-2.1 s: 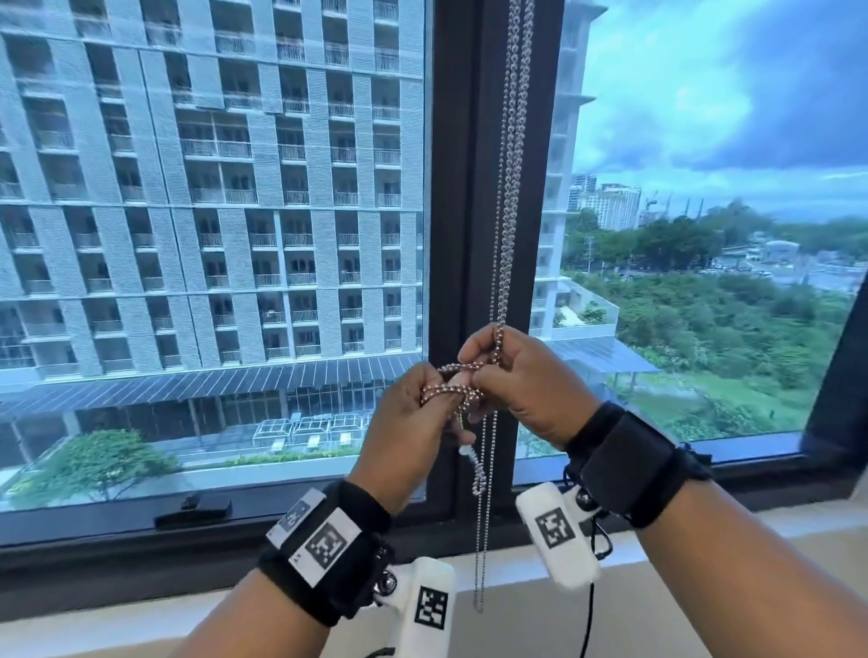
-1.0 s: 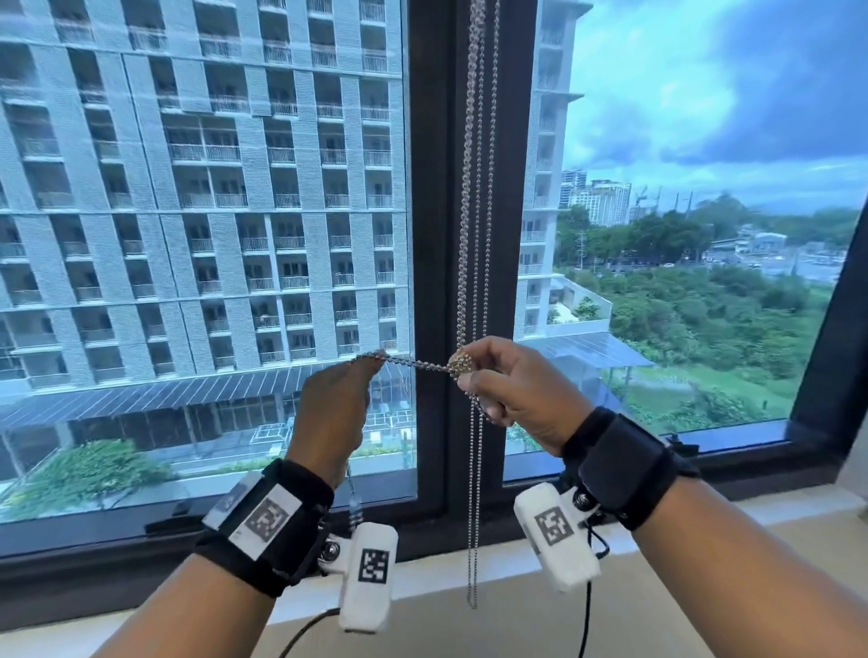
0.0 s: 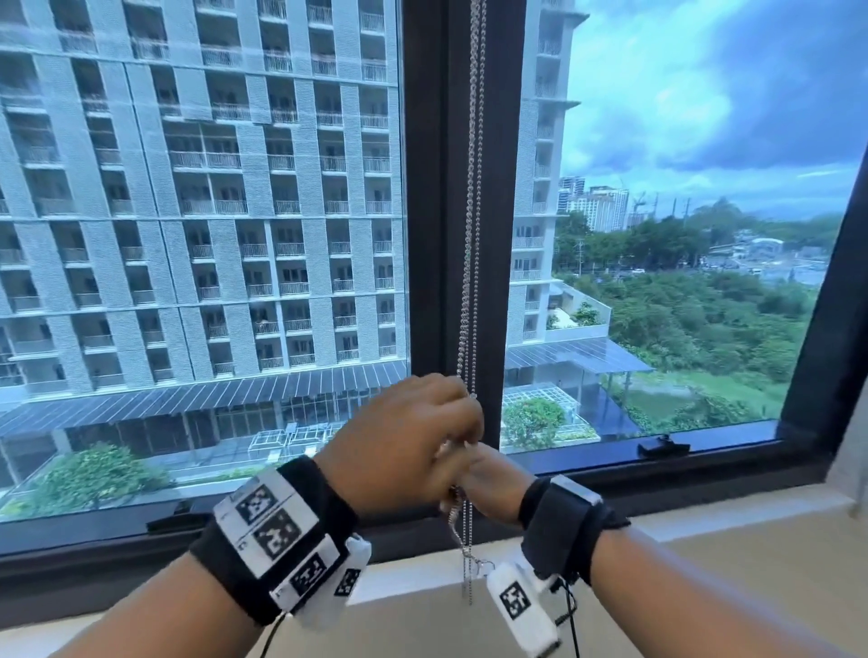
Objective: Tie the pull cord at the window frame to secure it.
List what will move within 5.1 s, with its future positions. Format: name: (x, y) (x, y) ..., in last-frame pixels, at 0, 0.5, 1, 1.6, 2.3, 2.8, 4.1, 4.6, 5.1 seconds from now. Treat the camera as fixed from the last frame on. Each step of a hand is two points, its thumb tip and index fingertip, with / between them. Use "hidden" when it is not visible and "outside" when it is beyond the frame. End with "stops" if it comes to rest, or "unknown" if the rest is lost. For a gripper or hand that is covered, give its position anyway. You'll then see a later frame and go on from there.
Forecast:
silver beaded pull cord: (464, 355) (469, 360) (451, 232) (458, 224) (437, 244) (452, 245) (484, 252) (464, 335) (450, 313)
left hand: (461, 448)/(466, 445) (482, 465)/(497, 457) (456, 308)/(416, 232) (457, 289)/(466, 298) (445, 294)/(434, 300) (455, 297)/(466, 288) (402, 303)/(382, 345) (449, 365)/(437, 393) (459, 393)/(459, 387)
right hand: (434, 461)/(436, 489) (453, 395)/(478, 398) (483, 305)/(493, 317) (489, 236)/(479, 235) (435, 279)/(437, 267) (462, 284)/(459, 264) (500, 275)/(480, 285) (454, 352)/(443, 377) (434, 383)/(424, 399)

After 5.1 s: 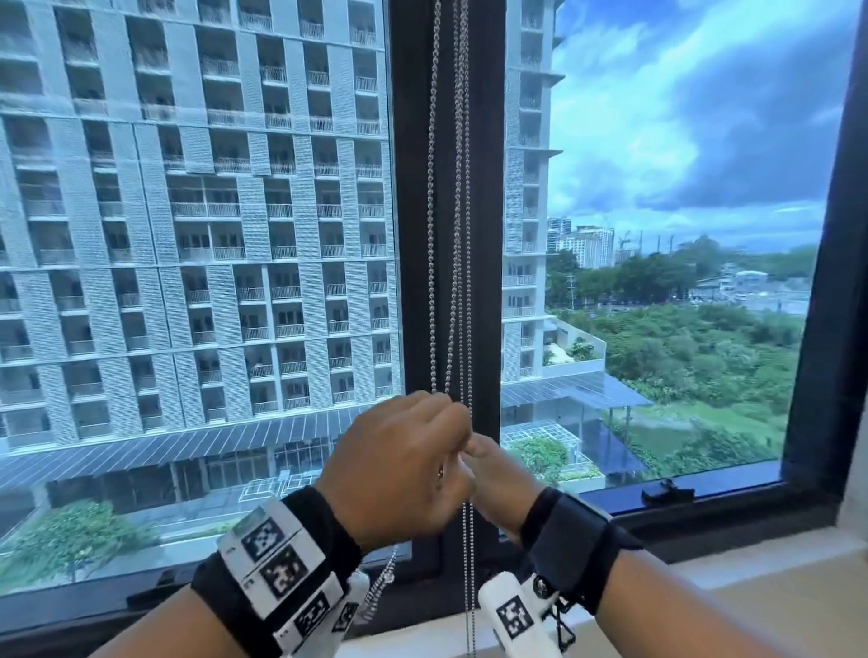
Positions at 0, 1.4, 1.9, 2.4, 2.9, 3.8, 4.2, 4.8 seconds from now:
silver beaded pull cord: (443, 373) (379, 215) (445, 213) (434, 210) (430, 238) (459, 238) (466, 248) (462, 250)
left hand: (455, 458)/(454, 452) (376, 274)/(385, 258) (460, 302)/(411, 295) (473, 259)/(467, 256) (481, 291)/(458, 264) (426, 246)/(428, 268) (422, 267)/(434, 292) (400, 285)/(409, 321)
right hand: (429, 443)/(420, 460) (386, 182)/(372, 180) (483, 174)/(474, 171) (469, 211)/(475, 210) (442, 245)/(434, 241) (475, 298)/(465, 275) (480, 310)/(473, 294) (493, 303)/(483, 297)

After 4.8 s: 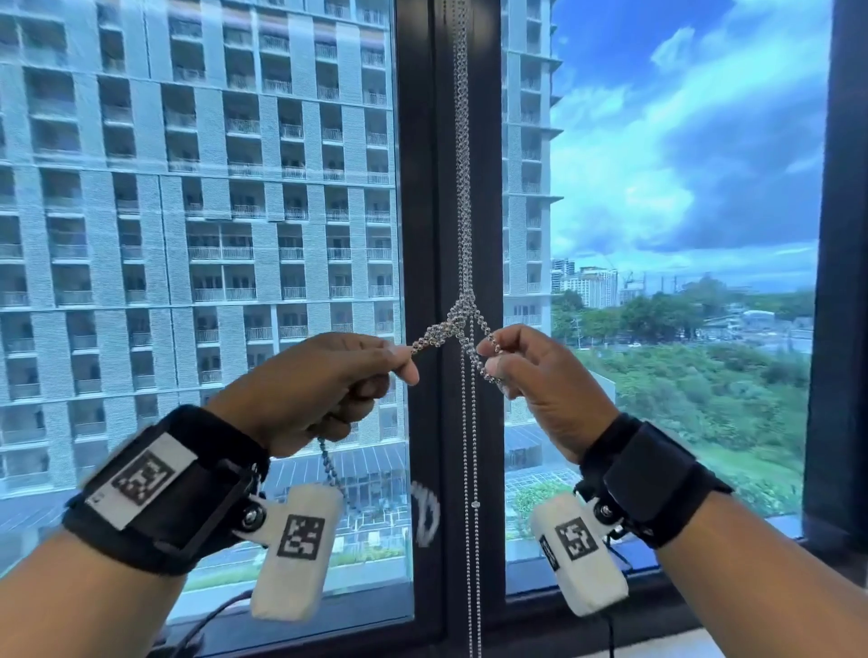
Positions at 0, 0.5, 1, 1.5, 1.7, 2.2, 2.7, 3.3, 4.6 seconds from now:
silver beaded pull cord: (461, 315) (486, 358) (463, 272) (493, 245) (481, 165) (401, 201) (434, 145) (460, 170) (447, 210)
left hand: (403, 349)/(412, 382) (457, 471)/(450, 502) (556, 398)/(519, 396) (481, 278)/(479, 263) (447, 212)/(473, 190) (349, 251)/(347, 256) (400, 237)/(402, 267) (459, 250)/(425, 270) (481, 245)/(458, 251)
right hand: (491, 363)/(482, 356) (480, 385)/(457, 391) (453, 445)/(448, 463) (543, 243)/(558, 264) (514, 150)/(519, 166) (417, 180)/(425, 200) (448, 119)/(449, 134) (472, 140)/(479, 151) (483, 213)/(465, 235)

